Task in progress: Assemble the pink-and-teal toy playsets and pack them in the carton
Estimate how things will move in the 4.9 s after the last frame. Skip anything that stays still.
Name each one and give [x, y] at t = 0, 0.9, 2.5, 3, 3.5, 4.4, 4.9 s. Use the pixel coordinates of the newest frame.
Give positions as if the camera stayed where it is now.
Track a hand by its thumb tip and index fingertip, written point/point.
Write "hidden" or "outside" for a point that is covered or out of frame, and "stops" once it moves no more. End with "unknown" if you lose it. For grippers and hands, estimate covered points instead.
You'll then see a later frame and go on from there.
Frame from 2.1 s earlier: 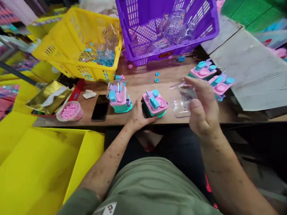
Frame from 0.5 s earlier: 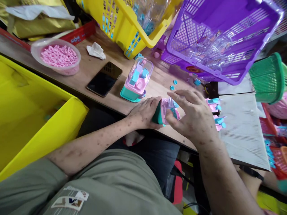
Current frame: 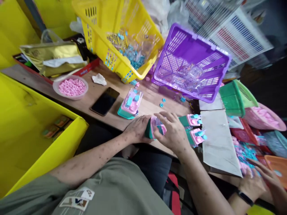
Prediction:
pink-and-teal toy playset: [155, 128] [147, 115] [144, 104] stops
pink-and-teal toy playset: [196, 137] [196, 137] hidden hidden [164, 134] [170, 133] [168, 134]
clear plastic cover: [159, 126] [150, 112] [146, 102] stops
clear plastic cover: hidden hidden hidden hidden [211, 89] [176, 131] [173, 130]
left hand: [151, 140]/[153, 118] [146, 140]/[152, 137] unknown
right hand: [156, 126]/[153, 115] [155, 113]/[157, 102] [194, 86]/[201, 79] [189, 90]/[191, 84] [229, 81]/[217, 76] [171, 129]/[177, 121] [171, 129]/[174, 118]

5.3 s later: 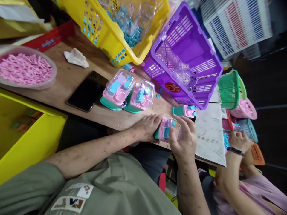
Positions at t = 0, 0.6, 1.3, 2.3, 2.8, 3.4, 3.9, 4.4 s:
pink-and-teal toy playset: [165, 130] [165, 129] [165, 130] [166, 130] [165, 130] [165, 130] [161, 118] [160, 110]
pink-and-teal toy playset: [185, 112] [185, 112] [185, 112] [185, 112] [185, 112] [185, 112] [187, 111] [173, 120]
clear plastic cover: [170, 129] [170, 128] [171, 129] [171, 129] [169, 128] [169, 129] [165, 115] [165, 107]
left hand: [157, 142]/[165, 116] [157, 140]/[165, 118] [158, 142]/[165, 118] [158, 143]/[165, 119] [158, 142]/[164, 119] [157, 142]/[165, 118] [155, 136]/[167, 126] [159, 143]/[173, 128]
right hand: [170, 126]/[172, 115] [168, 128]/[170, 116] [172, 127]/[173, 116] [171, 122]/[169, 114] [169, 123]/[167, 114] [176, 127]/[173, 117] [184, 115]/[185, 106] [187, 128]/[187, 126]

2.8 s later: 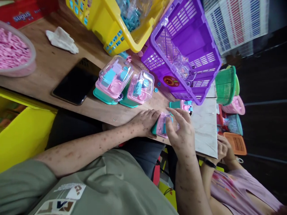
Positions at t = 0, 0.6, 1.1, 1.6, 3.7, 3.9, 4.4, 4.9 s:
pink-and-teal toy playset: [162, 125] [163, 125] [158, 112] [157, 104] stops
pink-and-teal toy playset: [183, 106] [183, 106] [184, 106] [170, 115] [161, 122] [156, 121] [158, 121] [160, 127]
clear plastic cover: [167, 123] [166, 124] [163, 109] [163, 101] stops
clear plastic cover: hidden hidden hidden hidden [235, 67] [215, 118] [188, 132] [205, 135]
left hand: [155, 137]/[162, 114] [154, 137]/[163, 113] [153, 132]/[167, 121] [156, 138]/[171, 123] [157, 134]/[168, 112] [157, 131]/[165, 114] [162, 133]/[174, 114] [163, 140]/[172, 117]
right hand: [168, 118]/[166, 109] [175, 122]/[172, 112] [182, 110]/[183, 100] [184, 123]/[184, 121] [247, 67]/[223, 68] [234, 122]/[219, 117] [199, 128]/[186, 122] [216, 137]/[213, 123]

